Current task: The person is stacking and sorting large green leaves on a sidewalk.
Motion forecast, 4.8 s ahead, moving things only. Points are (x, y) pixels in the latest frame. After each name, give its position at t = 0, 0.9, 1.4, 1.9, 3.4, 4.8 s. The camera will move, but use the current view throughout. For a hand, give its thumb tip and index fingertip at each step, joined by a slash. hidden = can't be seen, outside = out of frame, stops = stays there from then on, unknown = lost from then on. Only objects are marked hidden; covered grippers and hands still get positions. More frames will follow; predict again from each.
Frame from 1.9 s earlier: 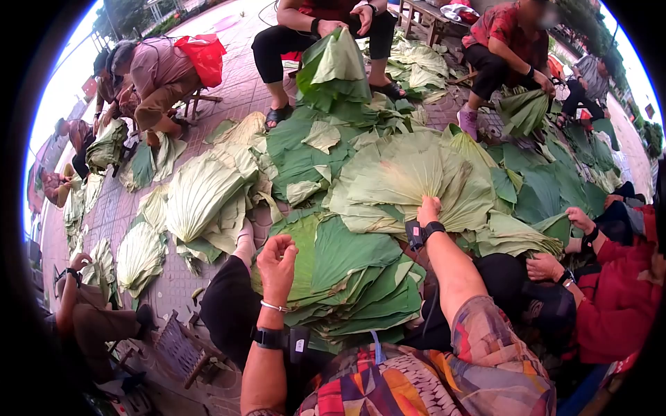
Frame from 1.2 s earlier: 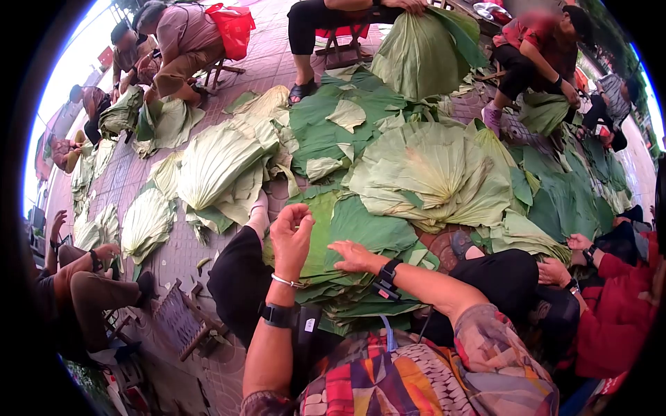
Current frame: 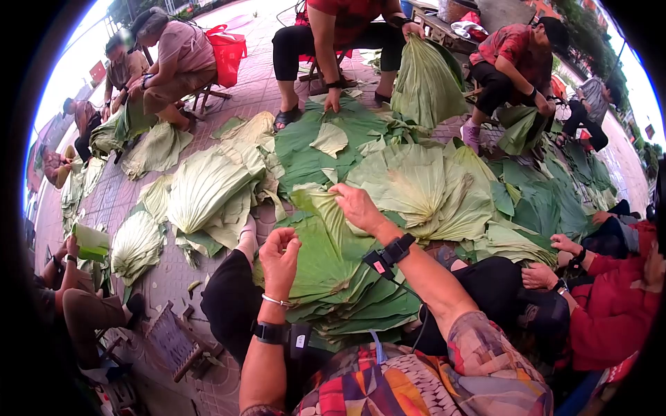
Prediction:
small torn lotus leaf: (331, 213) (367, 215) stops
yellowish wrinkled lotus leaf: (321, 260) (321, 260) (321, 260) (314, 259) (310, 249) (430, 183)
right hand: (338, 196)/(334, 190) (397, 221)/(402, 215) (334, 279)/(330, 265) (337, 284)/(331, 273) (335, 269)/(330, 266) (425, 218)/(422, 217)

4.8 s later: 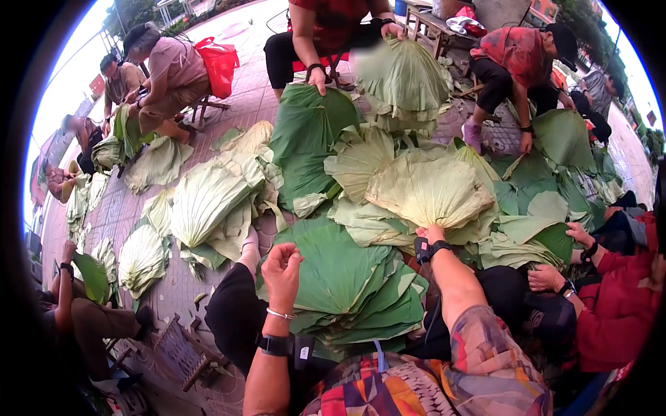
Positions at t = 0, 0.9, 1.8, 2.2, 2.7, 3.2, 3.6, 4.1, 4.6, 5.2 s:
yellowish wrinkled lotus leaf: (429, 189) (412, 145) (386, 172) (337, 194) (361, 143) (436, 126) (426, 196) (431, 201) stops
left hand: (294, 252)/(294, 246) (299, 250)/(299, 245) (343, 241)/(351, 245) (340, 182)/(348, 180) (385, 139)/(390, 138) (407, 162)/(409, 165) (393, 226)/(391, 228) (376, 226)/(379, 223) (297, 234)/(303, 224) (285, 241)/(288, 235)
right hand: (428, 223)/(425, 222) (428, 151)/(425, 149) (383, 185)/(378, 190) (412, 174)/(397, 182) (441, 143)/(448, 141) (474, 146)/(478, 134) (449, 220)/(455, 212) (461, 193)/(459, 189) (348, 286)/(340, 271) (342, 296)/(340, 292)

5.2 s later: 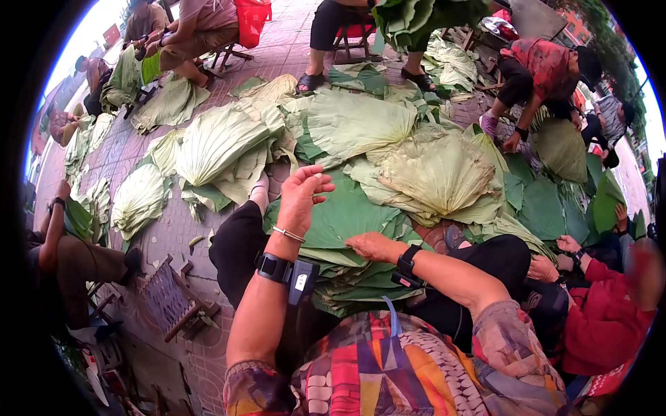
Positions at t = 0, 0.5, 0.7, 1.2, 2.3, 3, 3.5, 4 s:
green lotus leaf: (341, 216) (362, 178) (399, 144) (427, 160) (422, 165) (422, 165) hidden hidden
green lotus leaf: hidden (365, 213) (365, 213) (365, 213) (332, 223) (311, 199) (387, 138) (427, 163)
right hand: (354, 247)/(352, 244) (385, 169)/(379, 163) (432, 147)/(429, 142) (420, 193)/(423, 189) (358, 270)/(344, 251) (373, 185)/(370, 182) (440, 150)/(439, 145) (442, 185)/(448, 183)

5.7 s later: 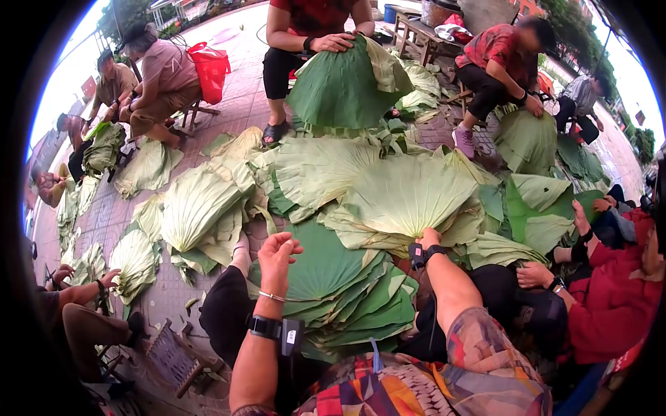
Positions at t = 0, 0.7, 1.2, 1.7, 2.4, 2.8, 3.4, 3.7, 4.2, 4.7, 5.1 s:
green lotus leaf: (411, 194) (394, 207) (394, 207) (394, 207) (394, 207) hidden hidden hidden hidden hidden hidden
green lotus leaf: (321, 262) (321, 262) (304, 262) (290, 256) (378, 160) (406, 199) (397, 206) (397, 206) (397, 206) hidden hidden
green lotus leaf: hidden hidden hidden hidden (327, 268) (327, 268) (322, 265) (320, 257) (341, 182) (406, 196) (398, 201)
right hand: (413, 228)/(418, 228) (327, 287)/(327, 274) (315, 294)/(319, 286) (324, 250)/(324, 249) (412, 189)/(413, 189) (408, 235)/(414, 230) (330, 300)/(326, 288) (327, 284)/(326, 280) (387, 183)/(382, 181) (405, 224)/(411, 223) (333, 285)/(328, 273)

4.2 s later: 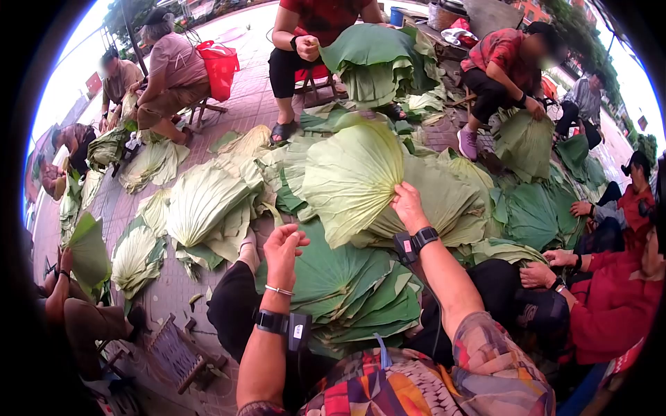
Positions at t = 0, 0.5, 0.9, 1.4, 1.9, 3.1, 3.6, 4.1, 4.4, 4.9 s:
green lotus leaf: (354, 179) (413, 195) (408, 199) (408, 199) (408, 199) hidden hidden hidden hidden hidden
green lotus leaf: (331, 272) (331, 272) (331, 272) (315, 254) (322, 239) (407, 194) stops
green lotus leaf: hidden hidden hidden hidden hidden (331, 261) (326, 261) (312, 247) (317, 255) (348, 180)
right hand: (396, 182)/(392, 179) (411, 223)/(417, 223) (341, 282)/(335, 270) (342, 270)/(337, 265) (324, 258)/(326, 255) (372, 236)/(373, 232) (338, 293)/(336, 285) (331, 264)/(330, 262) (331, 278)/(331, 274) (391, 187)/(389, 188)

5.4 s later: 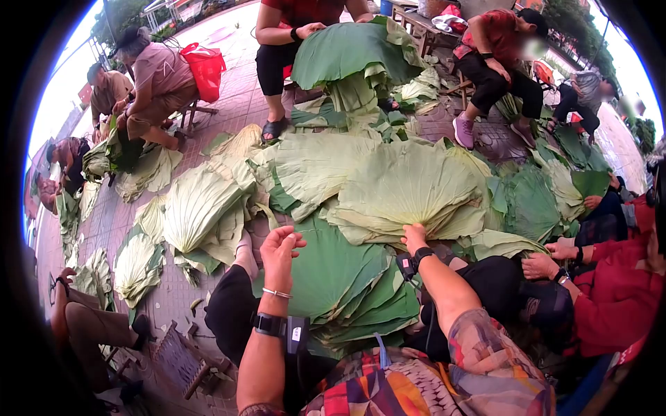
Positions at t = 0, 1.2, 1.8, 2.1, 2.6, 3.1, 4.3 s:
green lotus leaf with folded edge: (328, 265) (316, 264) (355, 174) (395, 189) stops
wrinkled green lotus leaf: hidden hidden (320, 273) (320, 273) (320, 273) (317, 270) (386, 179)
right hand: (403, 223)/(408, 222) (321, 293)/(321, 288) (398, 181)/(396, 184) (415, 209)/(414, 210) (355, 246)/(356, 235) (326, 316)/(323, 299) (414, 204)/(410, 200)

